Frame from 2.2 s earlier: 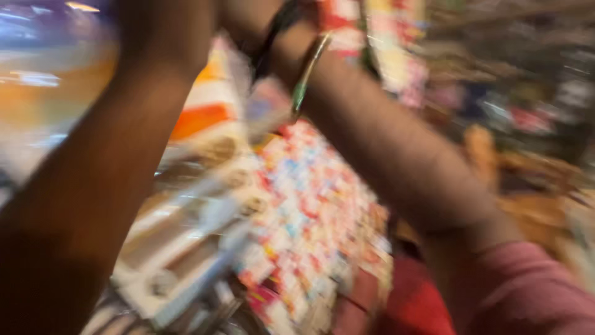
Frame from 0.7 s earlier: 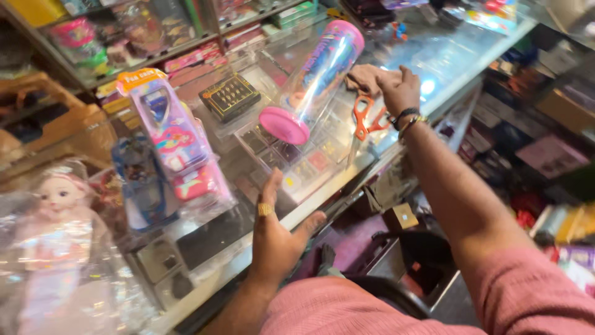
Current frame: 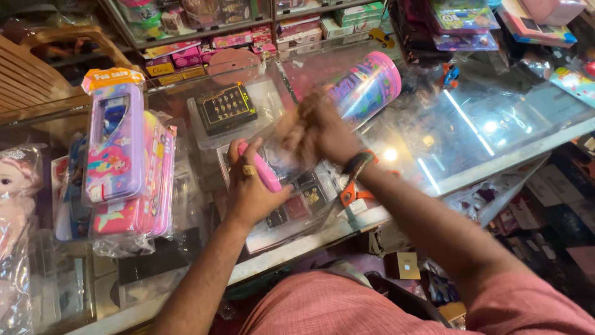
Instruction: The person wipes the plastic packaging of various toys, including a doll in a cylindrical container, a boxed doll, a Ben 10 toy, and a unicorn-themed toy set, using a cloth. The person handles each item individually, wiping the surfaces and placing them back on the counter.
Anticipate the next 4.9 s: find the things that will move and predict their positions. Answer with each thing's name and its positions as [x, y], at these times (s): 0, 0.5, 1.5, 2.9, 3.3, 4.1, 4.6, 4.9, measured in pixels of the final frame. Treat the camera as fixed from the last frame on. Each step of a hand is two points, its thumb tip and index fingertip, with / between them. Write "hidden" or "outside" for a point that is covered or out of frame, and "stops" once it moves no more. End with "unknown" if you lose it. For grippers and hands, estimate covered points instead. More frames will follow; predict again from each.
doll in clear cylinder with pink caps: [325, 119] [358, 103] [366, 108] [388, 124] [383, 125] [367, 109] [401, 103] [407, 106]
beige wiping cloth: [302, 126] [379, 63] [376, 79] [391, 88] [398, 85] [302, 145] [352, 108] [398, 62]
left hand: [289, 188]/[261, 142] [312, 178]/[275, 127] [323, 160]/[274, 132] [339, 189]/[304, 142] [339, 194]/[295, 142] [319, 166]/[273, 137] [338, 176]/[326, 129] [336, 183]/[349, 157]
right hand: [315, 126]/[309, 106] [351, 90]/[350, 83] [377, 90]/[378, 71] [368, 111]/[365, 95] [374, 102]/[366, 79] [318, 157]/[309, 131] [352, 113]/[346, 90] [385, 74]/[379, 51]

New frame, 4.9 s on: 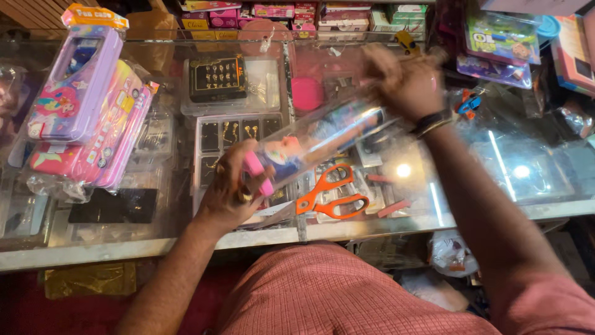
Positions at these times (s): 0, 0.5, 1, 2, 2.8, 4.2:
doll in clear cylinder with pink caps: [339, 128] [357, 141] [312, 139] [292, 137] [286, 104] [225, 139]
beige wiping cloth: [390, 70] [412, 76] [449, 83] [399, 79] [373, 89] [342, 190]
left hand: [269, 191]/[270, 169] [279, 197]/[277, 167] [222, 167]/[205, 119] [191, 151]/[180, 122] [228, 164]/[193, 130] [259, 227]/[271, 223]
right hand: [370, 80]/[372, 51] [391, 92]/[401, 83] [449, 96]/[449, 71] [394, 89]/[404, 70] [372, 90]/[374, 73] [322, 175]/[337, 167]

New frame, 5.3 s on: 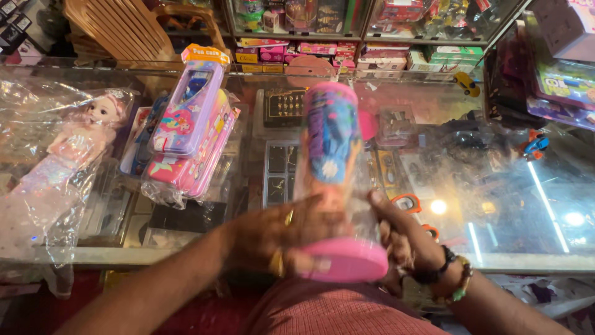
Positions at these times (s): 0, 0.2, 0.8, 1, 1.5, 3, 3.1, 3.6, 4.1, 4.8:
doll in clear cylinder with pink caps: [335, 172] [333, 88] [249, 142] [239, 134] [245, 128] stops
beige wiping cloth: [395, 251] [372, 190] [294, 216] [287, 215] [437, 164] [506, 98] [423, 109] [370, 99] [384, 114] [359, 193]
boxed doll in pink dress: [567, 26] [567, 26] [567, 26] [567, 26] [567, 26] [424, 140] [401, 150] [360, 157] [372, 162] [353, 155]
left hand: [307, 273]/[329, 267] [317, 142]/[337, 136] [226, 237]/[243, 225] [229, 229]/[240, 204] [439, 205]/[457, 175] [373, 162]/[402, 159] [354, 166]/[382, 162] [342, 186]/[349, 166] [356, 191]/[333, 155] [313, 186]/[347, 181]
right hand: [381, 194]/[354, 193] [375, 99]/[348, 109] [275, 185]/[284, 156] [253, 175]/[266, 149] [435, 154]/[424, 131] [526, 85]/[515, 64] [432, 115]/[425, 96] [378, 110]/[370, 78] [404, 149]/[397, 105] [388, 186]/[362, 159]

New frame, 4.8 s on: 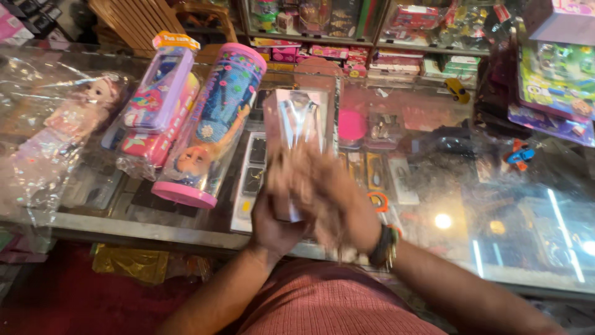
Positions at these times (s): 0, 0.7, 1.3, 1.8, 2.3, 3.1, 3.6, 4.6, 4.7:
beige wiping cloth: [302, 186] [363, 188] [348, 222] [336, 219] [342, 194] [299, 154] [308, 203] [393, 145] [334, 135]
boxed doll in pink dress: [296, 149] [297, 153] [305, 175] [280, 144] [275, 139] [291, 142] [292, 137] [315, 168] [314, 169]
left hand: [267, 177]/[299, 175] [270, 189]/[305, 173] [276, 200]/[294, 173] [261, 167]/[276, 156] [267, 162]/[293, 149] [278, 161]/[303, 155] [277, 152]/[306, 156] [304, 203]/[279, 151] [310, 202]/[288, 150]
right hand: [328, 181]/[310, 154] [368, 201]/[357, 180] [357, 217]/[352, 221] [346, 216]/[330, 209] [350, 204]/[343, 179] [321, 179]/[307, 156] [303, 212]/[297, 201] [435, 170]/[407, 129] [343, 180]/[341, 121]

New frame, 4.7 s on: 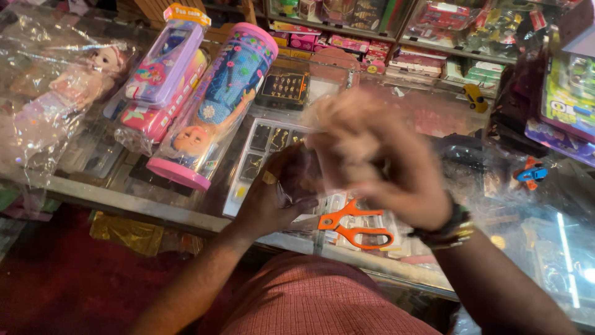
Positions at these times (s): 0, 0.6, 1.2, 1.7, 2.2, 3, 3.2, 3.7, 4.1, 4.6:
beige wiping cloth: [346, 135] [331, 125] [294, 169] [332, 134] [348, 127] [305, 238] [321, 115] [313, 194] [302, 148] [527, 146]
boxed doll in pink dress: [321, 167] [310, 172] [292, 153] [305, 187] [318, 188] [270, 177] [292, 183] [287, 154] [294, 117] [278, 116]
left hand: [315, 201]/[298, 145] [289, 168]/[308, 152] [268, 152]/[303, 146] [268, 163]/[302, 147] [280, 151]/[311, 145] [243, 149]/[266, 142] [259, 151]/[281, 146] [257, 126]/[286, 127] [287, 140]/[272, 117] [480, 164]/[482, 105]
right hand: [349, 183]/[355, 120] [333, 148]/[336, 110] [311, 202]/[300, 164] [327, 172]/[329, 128] [354, 172]/[350, 148] [321, 248]/[307, 232] [326, 156]/[327, 123] [307, 226]/[318, 179] [303, 164]/[297, 137] [523, 158]/[551, 126]

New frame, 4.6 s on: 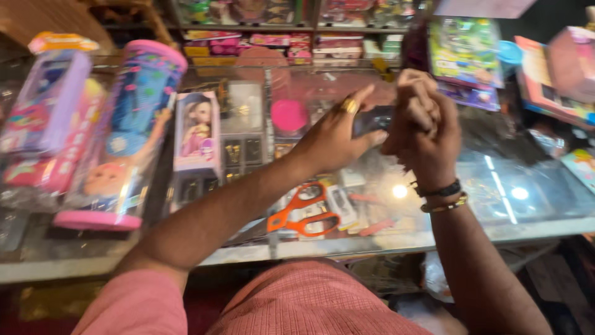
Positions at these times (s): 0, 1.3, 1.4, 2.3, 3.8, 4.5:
beige wiping cloth: [411, 112] [430, 152] [408, 140] [281, 204] [294, 264] [304, 119]
boxed blonde doll in black and white dress: [483, 7] [412, 107] [378, 115] [272, 152] [274, 161] [292, 171]
left hand: [380, 137]/[368, 84] [368, 144]/[363, 117] [335, 148]/[347, 131] [251, 190]/[275, 175] [257, 202]/[278, 189] [284, 219]/[299, 180]
right hand: [412, 122]/[423, 91] [423, 141]/[411, 102] [385, 148]/[405, 115] [301, 209]/[280, 196] [322, 258]/[306, 256] [325, 151]/[312, 116]

